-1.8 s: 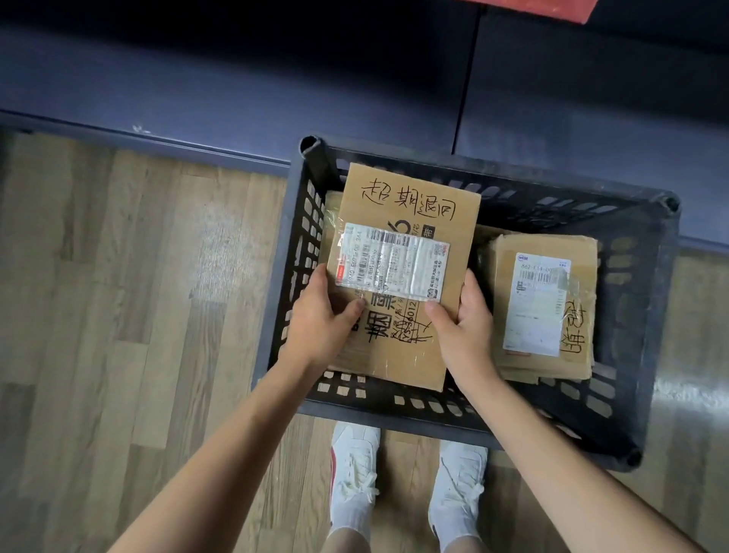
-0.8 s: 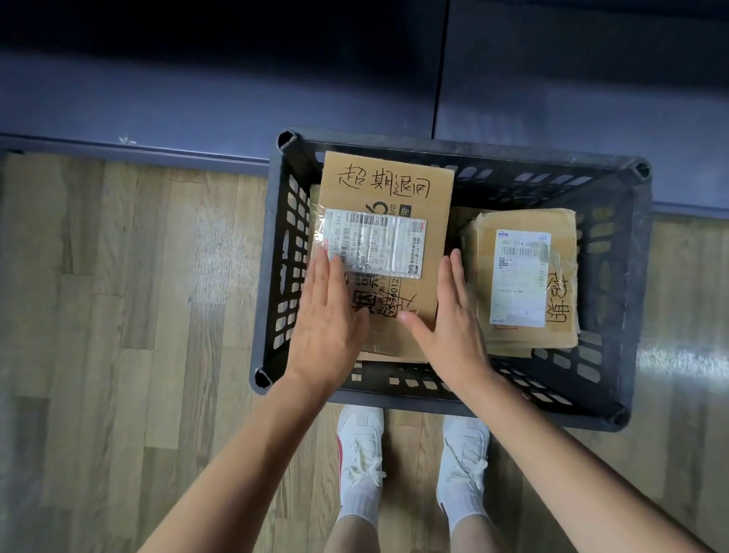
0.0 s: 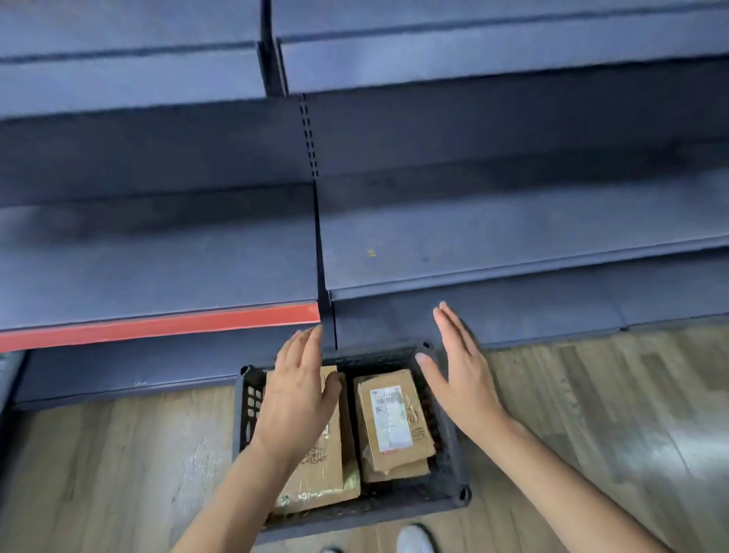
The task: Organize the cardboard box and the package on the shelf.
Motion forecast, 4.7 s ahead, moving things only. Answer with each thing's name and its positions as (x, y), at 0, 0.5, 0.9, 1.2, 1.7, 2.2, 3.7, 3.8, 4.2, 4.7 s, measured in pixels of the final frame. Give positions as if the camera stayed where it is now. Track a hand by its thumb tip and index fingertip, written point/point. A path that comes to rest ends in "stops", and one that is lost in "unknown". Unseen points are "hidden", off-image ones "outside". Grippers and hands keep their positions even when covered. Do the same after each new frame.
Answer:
left hand: (333, 366)/(317, 319) (437, 132)/outside unknown
right hand: (419, 350)/(435, 305) (708, 148)/outside unknown

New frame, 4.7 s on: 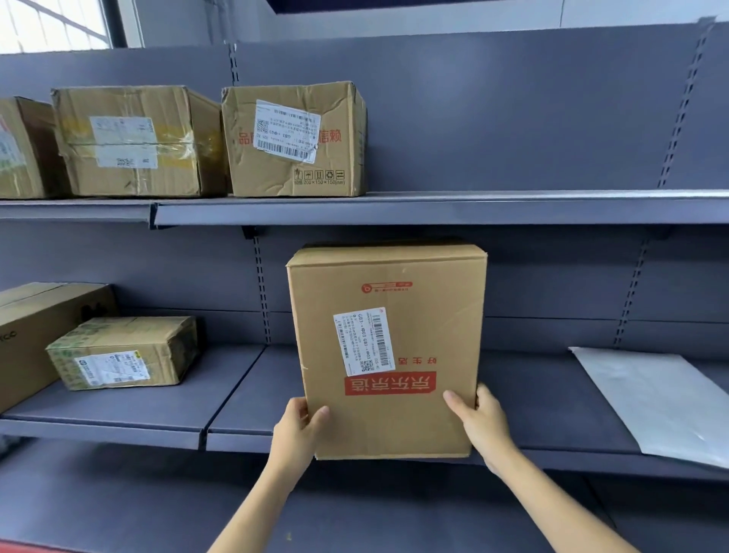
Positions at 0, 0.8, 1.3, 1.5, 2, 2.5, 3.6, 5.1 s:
large cardboard box with red logo: (388, 352) (353, 380) (358, 416) (358, 416) (350, 414) (353, 412) (368, 370) (295, 365)
left hand: (323, 407)/(318, 405) (280, 461)/(283, 462) (281, 464)/(276, 456) (285, 444)/(276, 444) (279, 401)/(274, 382) (311, 368)/(302, 355) (280, 390)/(274, 366) (254, 411)/(249, 371)
right hand: (443, 393)/(451, 387) (432, 404)/(447, 374) (404, 395)/(419, 372) (408, 375)/(414, 359) (333, 441)/(350, 402) (373, 438)/(369, 392) (432, 403)/(447, 358) (379, 418)/(397, 372)

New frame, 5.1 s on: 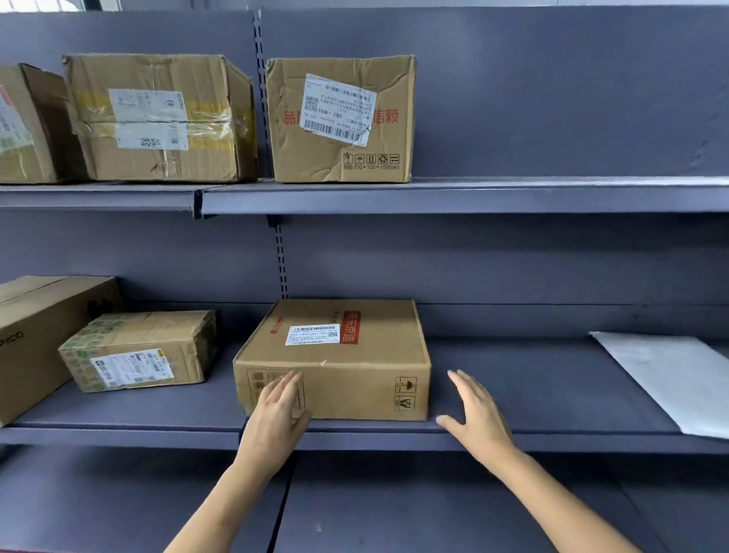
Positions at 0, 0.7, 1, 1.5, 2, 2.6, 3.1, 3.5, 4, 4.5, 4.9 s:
white padded mailer package: (674, 379) (674, 379) (674, 379) (674, 379) outside outside outside outside (642, 435) (521, 459) (430, 518)
left hand: (307, 409)/(297, 368) (460, 449)/(449, 384) (539, 452)/(514, 386) (594, 465)/(560, 408) (540, 486)/(518, 434) (542, 467)/(523, 424) (565, 463)/(548, 419) (534, 446)/(510, 400) (467, 420)/(424, 373) (407, 452)/(362, 414) (327, 477)/(296, 433)
right hand: (436, 411)/(449, 364) (607, 476)/(613, 428) (696, 483)/(683, 430) outside/(726, 406) outside/(713, 405) outside/(725, 409) outside/(695, 422) outside/(713, 433) (699, 414)/(681, 418) (609, 407)/(596, 412) (553, 455)/(558, 449)

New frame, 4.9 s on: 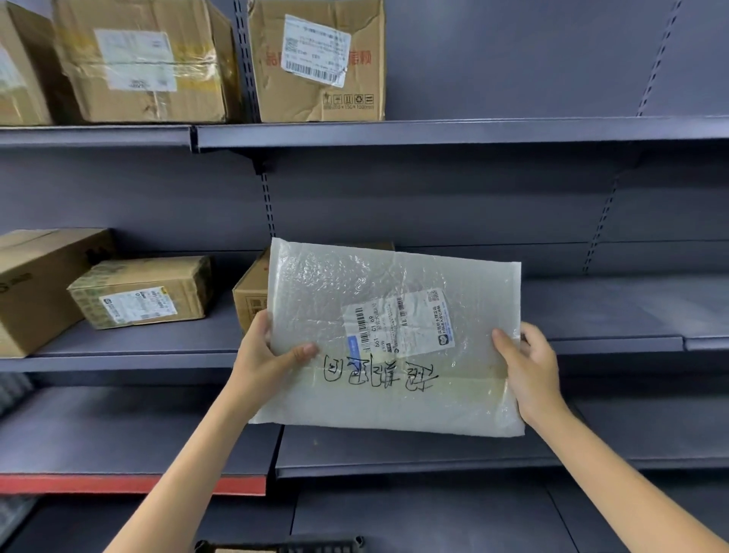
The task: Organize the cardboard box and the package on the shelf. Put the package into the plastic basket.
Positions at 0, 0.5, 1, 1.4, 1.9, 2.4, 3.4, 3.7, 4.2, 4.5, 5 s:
white padded mailer package: (393, 341) (392, 350) (404, 286) (413, 296) (408, 344) (332, 430) outside outside outside outside outside
left hand: (319, 347)/(294, 320) (324, 323)/(314, 286) (332, 361)/(316, 313) (347, 359)/(328, 326) (350, 401)/(334, 372) (260, 477)/(246, 447) outside outside outside outside outside
right hand: (492, 328)/(497, 323) (436, 363)/(434, 341) (457, 319)/(445, 309) (454, 328)/(445, 321) (448, 373)/(442, 361) (363, 450)/(363, 435) outside outside outside outside outside

